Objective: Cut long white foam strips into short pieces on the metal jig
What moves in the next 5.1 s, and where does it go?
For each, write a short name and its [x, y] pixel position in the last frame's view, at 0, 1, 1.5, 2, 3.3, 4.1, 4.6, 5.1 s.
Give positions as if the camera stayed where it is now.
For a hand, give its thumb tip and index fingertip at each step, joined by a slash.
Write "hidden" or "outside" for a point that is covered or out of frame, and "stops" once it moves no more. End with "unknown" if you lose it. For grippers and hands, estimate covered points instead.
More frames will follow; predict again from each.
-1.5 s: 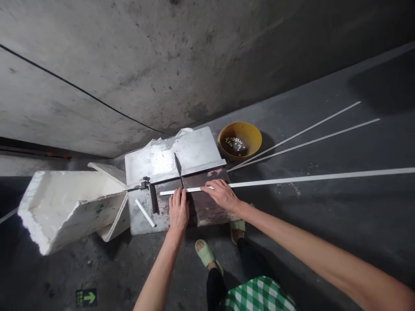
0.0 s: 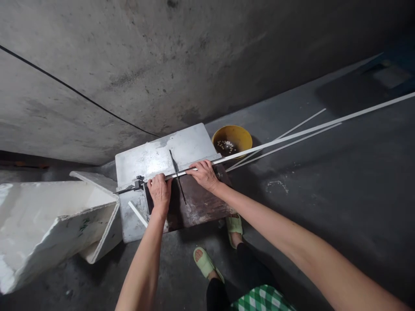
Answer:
long white foam strip: [279, 141] [276, 156] [272, 153] [268, 153] [262, 155] [249, 160] [253, 159] [253, 158]
left hand: [170, 178]/[165, 178] [179, 219]/[179, 210] [155, 194]/[150, 183] [161, 188]/[154, 183] [173, 215]/[175, 207] [151, 188]/[148, 182] [179, 199]/[177, 188] [173, 187]/[167, 182]
right hand: [191, 172]/[186, 173] [164, 190]/[165, 191] [159, 194]/[160, 194] [197, 178]/[194, 179] [174, 188]/[173, 190] [172, 189]/[169, 188] [185, 184]/[182, 184] [197, 178]/[193, 180]

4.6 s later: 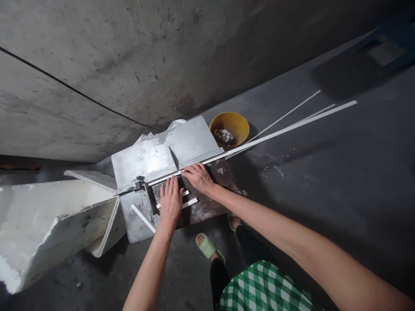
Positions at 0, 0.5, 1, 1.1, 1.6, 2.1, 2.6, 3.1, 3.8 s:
long white foam strip: [253, 143] [253, 143] [242, 136] [245, 139] [268, 135] [237, 150] [230, 152] [229, 145] [248, 145]
left hand: [180, 189]/[177, 178] [173, 178]/[167, 173] [168, 167]/[165, 167] [170, 170]/[167, 170] [179, 191]/[178, 183] [167, 203]/[167, 197] [165, 178]/[157, 171] [165, 171]/[157, 167] [176, 192]/[172, 185]
right hand: [186, 174]/[182, 175] [197, 167]/[193, 169] [194, 158]/[190, 160] [195, 161]/[190, 163] [204, 167]/[200, 168] [169, 179]/[169, 181] [174, 180]/[171, 180] [195, 162]/[191, 163] [203, 168]/[199, 167]

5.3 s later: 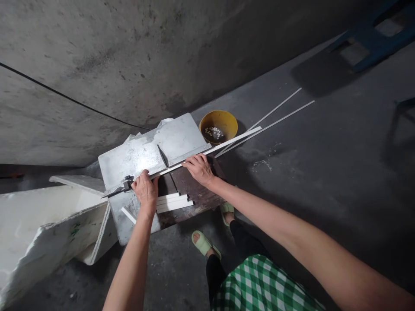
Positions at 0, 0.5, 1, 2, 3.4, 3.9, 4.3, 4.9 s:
long white foam strip: [202, 154] [204, 155] [213, 152] [185, 165] [198, 160] [173, 171] stops
left hand: [155, 176]/[149, 171] [157, 179]/[155, 178] [162, 191]/[159, 184] [162, 176]/[152, 171] [166, 187]/[163, 181] [159, 182]/[146, 176] [158, 182]/[146, 176] [163, 173]/[155, 171]
right hand: [187, 165]/[183, 165] [190, 168]/[185, 166] [188, 168]/[184, 167] [197, 170]/[189, 163] [200, 167]/[192, 162] [194, 173]/[188, 165] [197, 171]/[192, 162] [193, 167]/[185, 163]

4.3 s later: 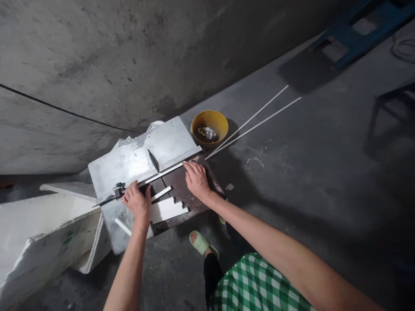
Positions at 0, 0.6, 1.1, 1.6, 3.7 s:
long white foam strip: [162, 174] [163, 171] [172, 167] [191, 175] [197, 179]
bunch of short white foam pieces: [166, 209] [166, 209] [166, 209] [166, 207] [111, 226]
left hand: [149, 185]/[136, 180] [153, 176]/[146, 174] [153, 174]/[146, 172] [169, 208]/[155, 185] [120, 224]/[112, 235]
right hand: [187, 172]/[182, 164] [183, 169]/[175, 165] [182, 166]/[176, 163] [199, 176]/[197, 172] [142, 238]/[138, 236]

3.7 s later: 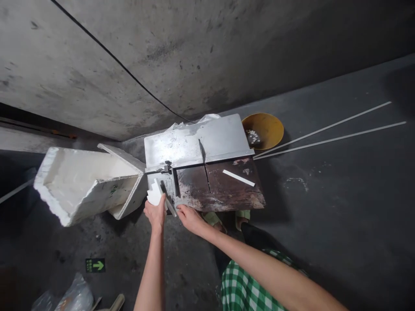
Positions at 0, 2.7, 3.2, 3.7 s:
bunch of short white foam pieces: [155, 194] hidden [165, 197] [165, 197]
right hand: [180, 212]/[176, 209] [251, 158]/[244, 155] [253, 157]/[248, 161] [254, 159]/[251, 163]

